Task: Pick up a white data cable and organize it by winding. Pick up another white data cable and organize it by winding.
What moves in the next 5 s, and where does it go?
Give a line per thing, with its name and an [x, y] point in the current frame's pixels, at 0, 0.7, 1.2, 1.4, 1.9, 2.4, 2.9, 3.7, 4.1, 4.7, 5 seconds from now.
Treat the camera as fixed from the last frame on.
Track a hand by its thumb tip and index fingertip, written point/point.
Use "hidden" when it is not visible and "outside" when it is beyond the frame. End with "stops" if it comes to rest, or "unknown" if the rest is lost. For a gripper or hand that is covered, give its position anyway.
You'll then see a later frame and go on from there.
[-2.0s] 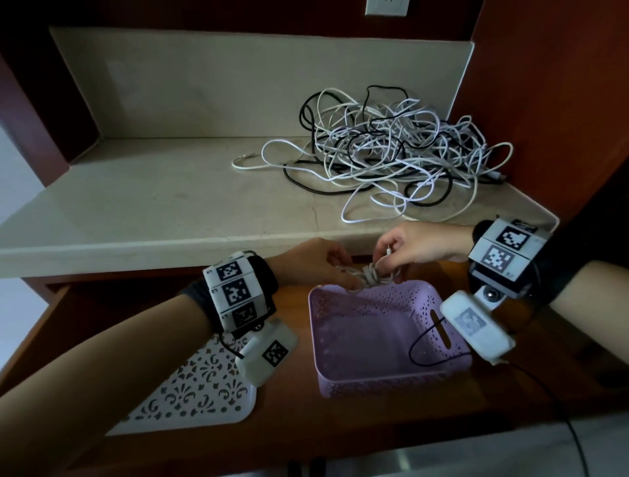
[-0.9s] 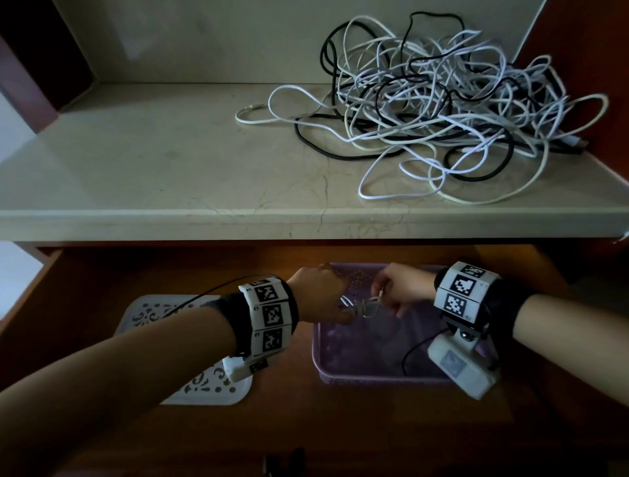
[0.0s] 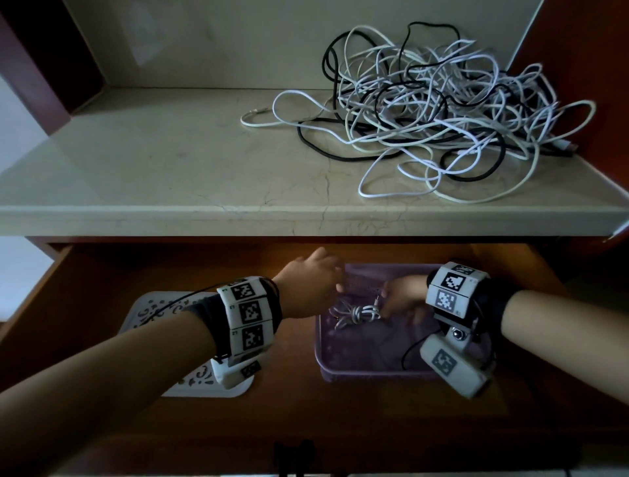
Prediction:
small bundled white cable: [358, 314] [341, 311] [338, 310] [345, 314] stops
left hand: [342, 289]/[349, 282] [328, 293]/[327, 271] [328, 294]/[323, 273] [327, 291]/[319, 268] [319, 192]/[324, 205] [322, 83]/[327, 79] outside outside unknown
right hand: [386, 315]/[392, 315] [354, 312]/[360, 306] [348, 316]/[359, 311] [352, 298]/[360, 295] [352, 206]/[353, 216] [378, 65]/[383, 72] [379, 40]/[390, 0] outside outside outside outside

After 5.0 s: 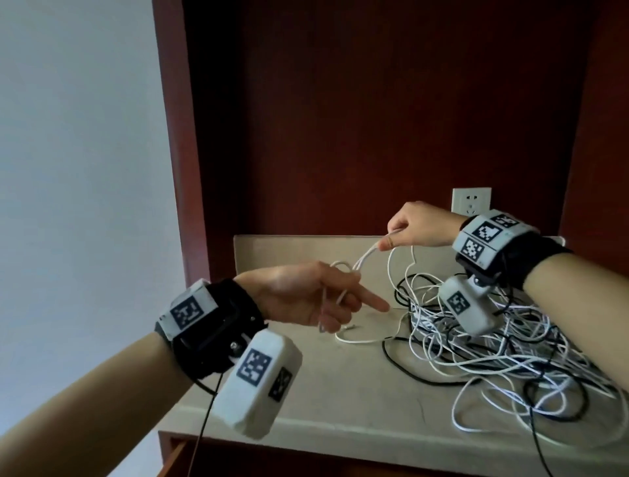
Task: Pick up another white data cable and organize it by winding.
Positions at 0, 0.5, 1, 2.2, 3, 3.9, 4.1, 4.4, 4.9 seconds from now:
white USB data cable: [358, 264] [333, 233] [333, 247] [319, 275] [332, 289] [345, 363] [342, 355] [334, 337] [335, 341]
left hand: [362, 273]/[382, 308] [328, 225]/[349, 226] [317, 215]/[343, 223] [304, 249]/[326, 281] [321, 217]/[312, 246] [364, 316]/[335, 351] [355, 304]/[328, 334] [346, 272]/[329, 298] [373, 331]/[373, 349]
right hand: [372, 246]/[408, 240] [350, 235]/[351, 255] [338, 270]/[342, 282] [350, 276]/[345, 287] [348, 318]/[386, 332] [347, 356]/[338, 345] [343, 332]/[336, 334] [337, 311]/[349, 318] [334, 296]/[338, 293]

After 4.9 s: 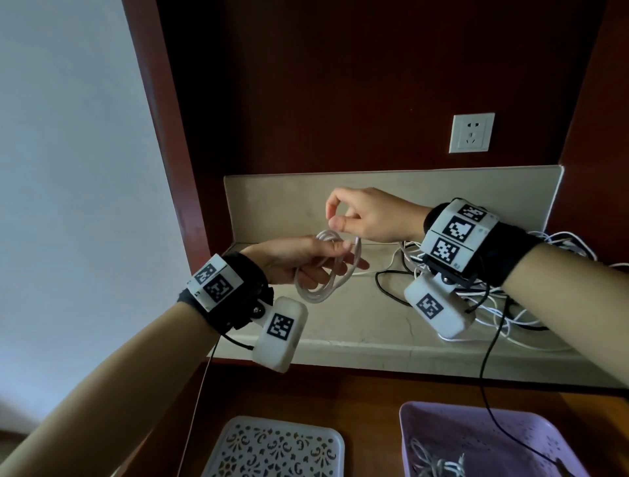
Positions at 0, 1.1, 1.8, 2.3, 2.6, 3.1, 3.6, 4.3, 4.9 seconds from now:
white USB data cable: [327, 264] [327, 231] [321, 226] [360, 275] [326, 249] [328, 262] [334, 257] [314, 266] [312, 250]
left hand: [364, 249]/[365, 271] [331, 204]/[338, 225] [344, 204]/[340, 229] [352, 248]/[353, 242] [357, 251]/[342, 256] [352, 229]/[351, 251] [359, 250]/[359, 264] [341, 232]/[325, 252] [318, 207]/[322, 236]
right hand: [326, 221]/[330, 218] [307, 254]/[323, 252] [324, 256]/[333, 262] [326, 232]/[334, 230] [338, 221]/[364, 247] [345, 217]/[351, 235] [379, 179]/[368, 195] [343, 228]/[336, 235] [336, 220]/[321, 211]

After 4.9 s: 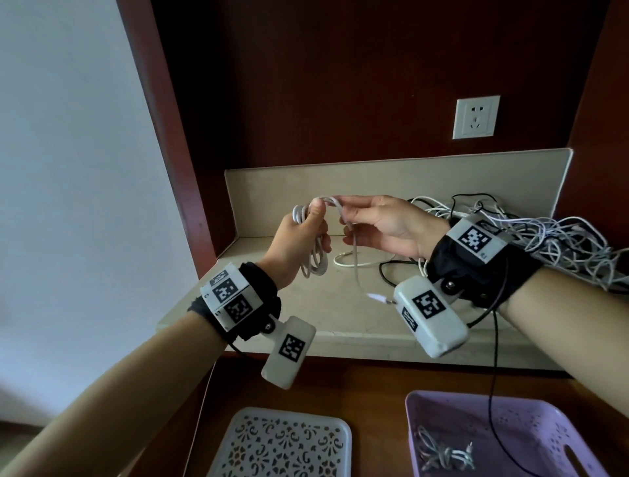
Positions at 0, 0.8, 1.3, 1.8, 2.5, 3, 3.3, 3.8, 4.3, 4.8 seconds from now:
white USB data cable: [313, 241] [308, 255] [297, 238] [299, 247] [300, 247] [263, 238] [303, 224] [328, 252] [339, 232] [350, 244]
left hand: [318, 197]/[323, 226] [322, 217]/[318, 239] [296, 189]/[301, 214] [344, 238]/[313, 239] [314, 211]/[326, 233] [264, 199]/[278, 222] [298, 188]/[310, 213] [336, 208]/[343, 237] [351, 257]/[354, 276] [358, 259]/[341, 227]
right hand: [336, 210]/[321, 201] [364, 234]/[343, 230] [318, 320]/[313, 309] [342, 241]/[341, 229] [348, 214]/[341, 218] [367, 259]/[349, 267] [293, 243]/[296, 243] [306, 272]/[309, 276] [337, 258]/[356, 264] [348, 259]/[369, 249]

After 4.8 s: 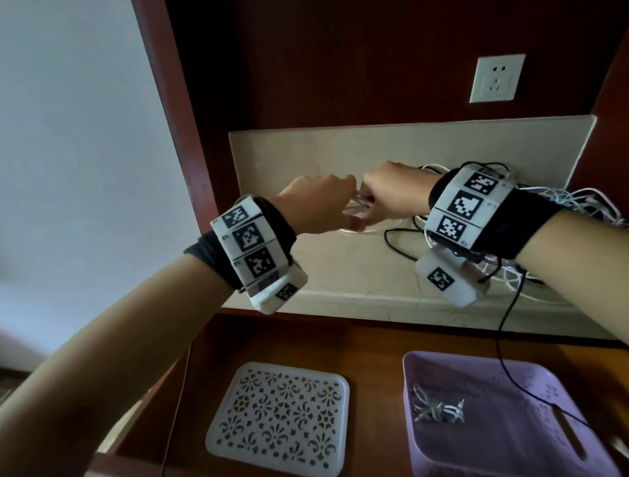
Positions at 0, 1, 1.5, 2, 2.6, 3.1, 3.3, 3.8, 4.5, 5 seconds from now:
white USB data cable: [358, 205] [339, 161] [347, 169] [346, 151] [330, 139] [323, 153] [362, 193] [353, 150] [382, 213] [337, 168]
left hand: [365, 220]/[348, 188] [327, 173]/[328, 185] [344, 185]/[344, 193] [349, 170]/[348, 177] [330, 161]/[335, 156] [319, 175]/[326, 175] [343, 203]/[340, 218] [350, 158]/[352, 178] [362, 213]/[366, 222] [326, 174]/[328, 189]
right hand: [355, 219]/[377, 209] [389, 187]/[386, 197] [422, 150]/[413, 158] [423, 154]/[425, 166] [380, 150]/[403, 166] [379, 174]/[394, 190] [363, 168]/[365, 181] [375, 184]/[361, 183] [378, 151]/[369, 156] [372, 197]/[373, 202]

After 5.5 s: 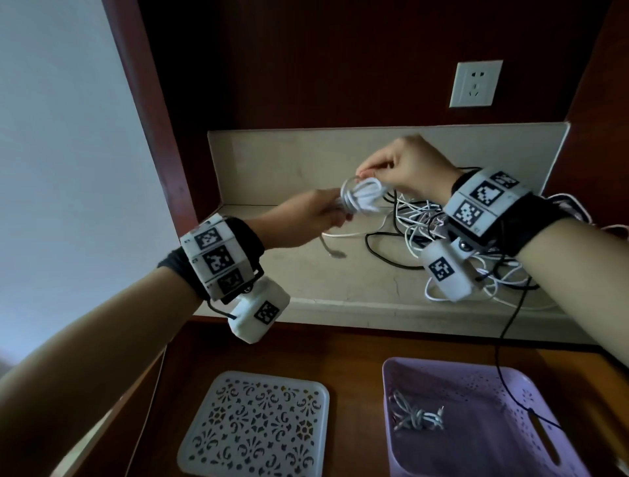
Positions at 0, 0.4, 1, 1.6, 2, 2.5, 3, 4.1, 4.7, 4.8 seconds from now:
white USB data cable: [358, 197] [331, 179] [363, 208] [356, 155] [333, 158] [349, 173] [341, 188] [330, 176] [303, 156] [304, 154]
left hand: [343, 213]/[348, 217] [320, 190]/[327, 204] [345, 216]/[340, 226] [354, 163]/[348, 160] [324, 141]/[348, 165] [333, 159]/[359, 187] [331, 170]/[340, 184] [335, 172]/[337, 176] [317, 154]/[321, 162] [312, 140]/[320, 147]
right hand: [357, 173]/[358, 177] [376, 208]/[369, 222] [354, 189]/[356, 191] [354, 163]/[343, 160] [345, 164]/[351, 161] [365, 157]/[367, 168] [346, 177]/[358, 183] [359, 165]/[363, 172] [308, 173]/[310, 171] [315, 151]/[320, 155]

